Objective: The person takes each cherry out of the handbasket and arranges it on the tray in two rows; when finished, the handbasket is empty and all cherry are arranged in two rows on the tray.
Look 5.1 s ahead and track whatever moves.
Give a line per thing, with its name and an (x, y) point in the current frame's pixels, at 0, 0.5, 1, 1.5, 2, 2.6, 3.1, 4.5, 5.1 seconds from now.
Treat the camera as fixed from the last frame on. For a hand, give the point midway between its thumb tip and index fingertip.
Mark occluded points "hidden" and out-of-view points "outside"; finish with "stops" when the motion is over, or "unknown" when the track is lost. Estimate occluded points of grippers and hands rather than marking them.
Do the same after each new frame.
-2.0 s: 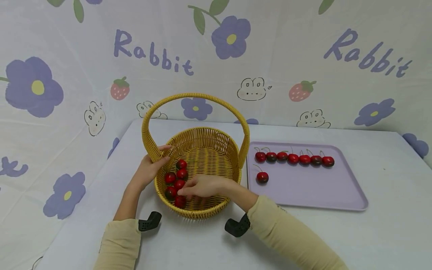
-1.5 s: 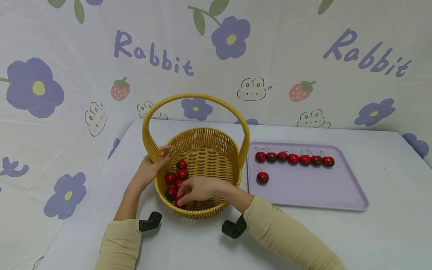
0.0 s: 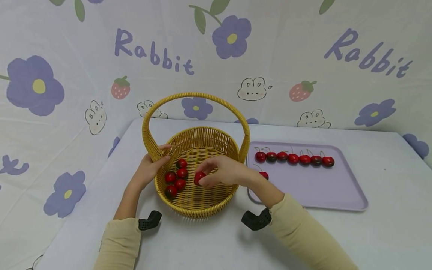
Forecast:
red cherry: (200, 178) (216, 175) (240, 179) (263, 176) (277, 176) (276, 177) stops
right hand: (203, 174) (219, 172) (241, 174) (262, 172) (274, 171) (273, 173) (273, 171) (277, 166) (272, 164)

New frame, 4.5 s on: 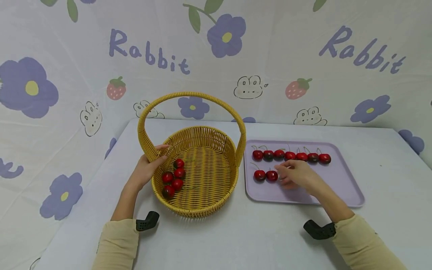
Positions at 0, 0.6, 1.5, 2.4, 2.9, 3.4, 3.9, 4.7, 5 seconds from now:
right hand: (274, 165) (269, 162) (224, 164) (196, 174) (185, 177) (180, 181) (179, 183) (178, 188) (182, 183)

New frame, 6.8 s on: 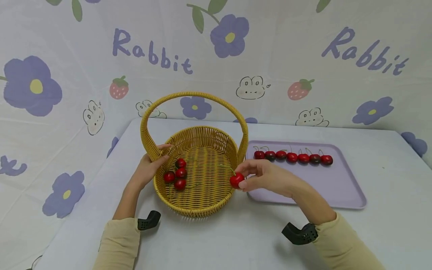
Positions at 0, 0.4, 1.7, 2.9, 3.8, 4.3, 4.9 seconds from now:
red cherry: (237, 180) (259, 176) (288, 178) stops
right hand: (240, 176) (259, 172) (286, 172) (282, 170) (283, 171) (288, 165) (283, 165)

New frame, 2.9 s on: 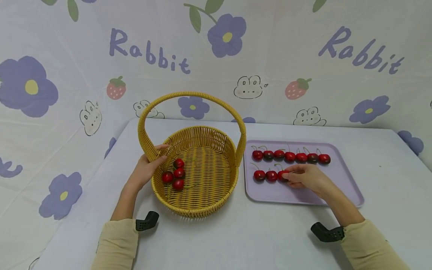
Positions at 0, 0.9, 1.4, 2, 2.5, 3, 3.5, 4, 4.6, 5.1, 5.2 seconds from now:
right hand: (280, 170) (281, 170) (286, 164) (281, 164) (258, 167) (232, 167) (213, 163) (198, 165) (187, 172) (182, 178) (181, 178)

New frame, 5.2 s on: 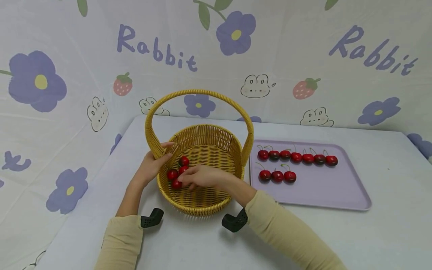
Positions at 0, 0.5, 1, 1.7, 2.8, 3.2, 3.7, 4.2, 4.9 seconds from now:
red cherry: (177, 184) (174, 185) (173, 186) (176, 188) (196, 179) (203, 179) (216, 177) (235, 178) (271, 183)
right hand: (187, 177) (184, 177) (182, 178) (181, 186) (201, 173) (208, 173) (219, 172) (237, 173) (270, 178)

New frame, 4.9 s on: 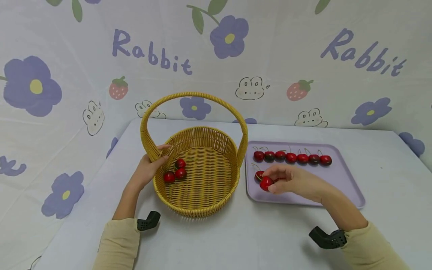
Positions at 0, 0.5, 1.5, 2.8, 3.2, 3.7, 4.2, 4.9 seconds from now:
red cherry: (267, 183) (293, 179) (297, 178) stops
right hand: (266, 179) (289, 175) (293, 172) (293, 171) (296, 170) (298, 164) (276, 168) (242, 166)

